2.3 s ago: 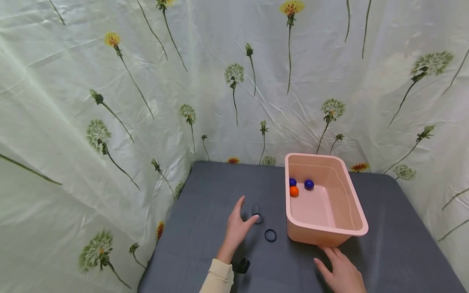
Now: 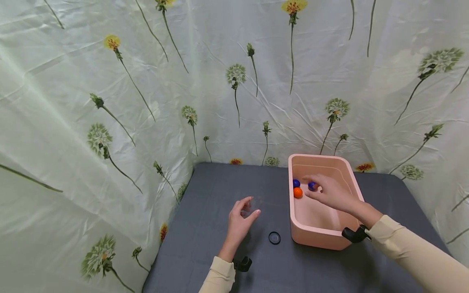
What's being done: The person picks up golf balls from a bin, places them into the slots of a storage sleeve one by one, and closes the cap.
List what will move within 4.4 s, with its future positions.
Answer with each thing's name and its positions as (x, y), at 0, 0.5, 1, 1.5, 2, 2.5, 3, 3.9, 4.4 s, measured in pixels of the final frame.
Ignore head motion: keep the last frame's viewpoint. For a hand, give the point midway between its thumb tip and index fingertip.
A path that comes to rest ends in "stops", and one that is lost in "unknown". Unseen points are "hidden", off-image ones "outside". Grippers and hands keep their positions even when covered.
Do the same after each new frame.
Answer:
blue golf ball: (312, 186) (312, 186) (312, 186) (311, 188) (306, 195) (308, 194) (310, 192) (312, 186) (309, 185)
right hand: (302, 187) (302, 181) (305, 181) (311, 189) (302, 200) (307, 201) (305, 196) (306, 189) (304, 189)

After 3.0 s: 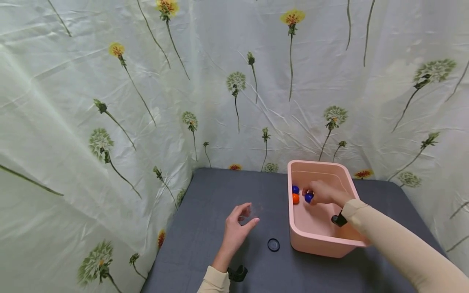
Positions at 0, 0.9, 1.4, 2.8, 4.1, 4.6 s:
clear plastic storage sleeve: (251, 213) (252, 211) (255, 210) (263, 218) (267, 223) (267, 222)
blue golf ball: (309, 198) (310, 192) (308, 191) (291, 209) (282, 217) (256, 229)
left hand: (254, 213) (256, 211) (258, 210) (267, 217) (272, 224) (271, 224)
right hand: (304, 201) (305, 195) (303, 194) (286, 212) (277, 219) (277, 217)

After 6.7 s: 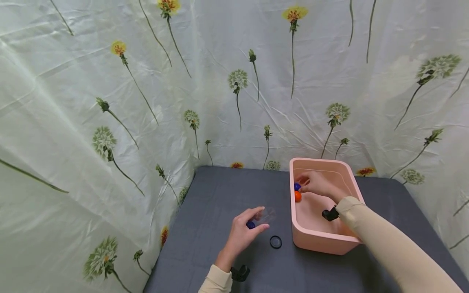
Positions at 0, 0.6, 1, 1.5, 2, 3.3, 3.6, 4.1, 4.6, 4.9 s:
clear plastic storage sleeve: (262, 218) (262, 218) (262, 218) (262, 218) (263, 219) (268, 221) stops
orange golf ball: (298, 197) (298, 197) (298, 195) (298, 202) (298, 203) (307, 201) (308, 200) (303, 202) (294, 211) (291, 212)
right hand: (297, 186) (298, 194) (298, 197) (296, 206) (297, 206) (306, 205) (307, 204) (300, 206) (291, 214) (288, 216)

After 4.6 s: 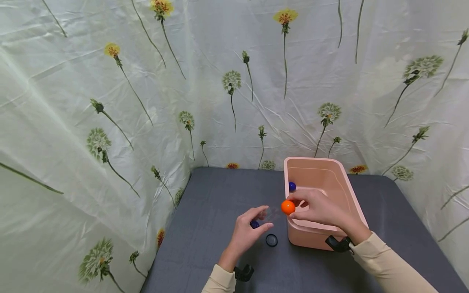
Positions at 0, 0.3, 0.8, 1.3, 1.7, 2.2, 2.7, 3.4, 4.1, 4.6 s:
orange golf ball: (288, 208) (285, 209) (282, 210) (277, 214) (260, 223) (260, 222) (261, 222) stops
right hand: (286, 212) (283, 214) (279, 215) (274, 217) (274, 218) (277, 208) (286, 191) (290, 180) (293, 190) (293, 192)

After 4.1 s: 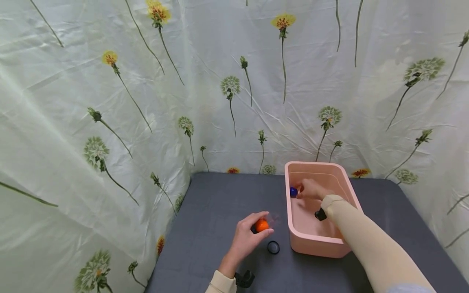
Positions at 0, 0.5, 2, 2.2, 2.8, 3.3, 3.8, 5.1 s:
blue golf ball: (293, 192) (294, 196) (298, 199) (299, 199) (304, 199) (305, 202) (297, 210) (275, 224)
right hand: (295, 195) (294, 197) (295, 203) (296, 203) (301, 202) (302, 205) (295, 214) (277, 223)

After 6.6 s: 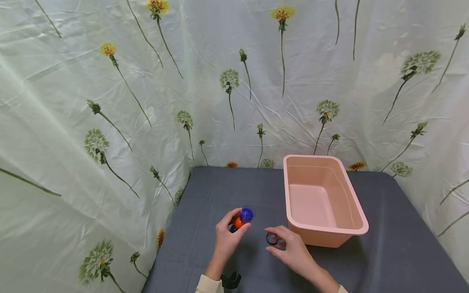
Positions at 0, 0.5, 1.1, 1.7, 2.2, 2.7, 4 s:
clear plastic storage sleeve: (241, 221) (241, 223) (243, 225) (243, 227) (244, 228) (242, 228) (243, 231)
blue golf ball: (233, 228) (233, 231) (235, 233) (236, 233) (236, 234) (234, 234) (234, 238)
orange golf ball: (239, 223) (239, 225) (241, 228) (241, 229) (241, 230) (240, 229) (240, 234)
blue golf ball: (246, 215) (246, 217) (247, 220) (248, 221) (249, 221) (247, 222) (248, 227)
left hand: (244, 219) (244, 221) (246, 223) (247, 224) (247, 225) (245, 225) (247, 230)

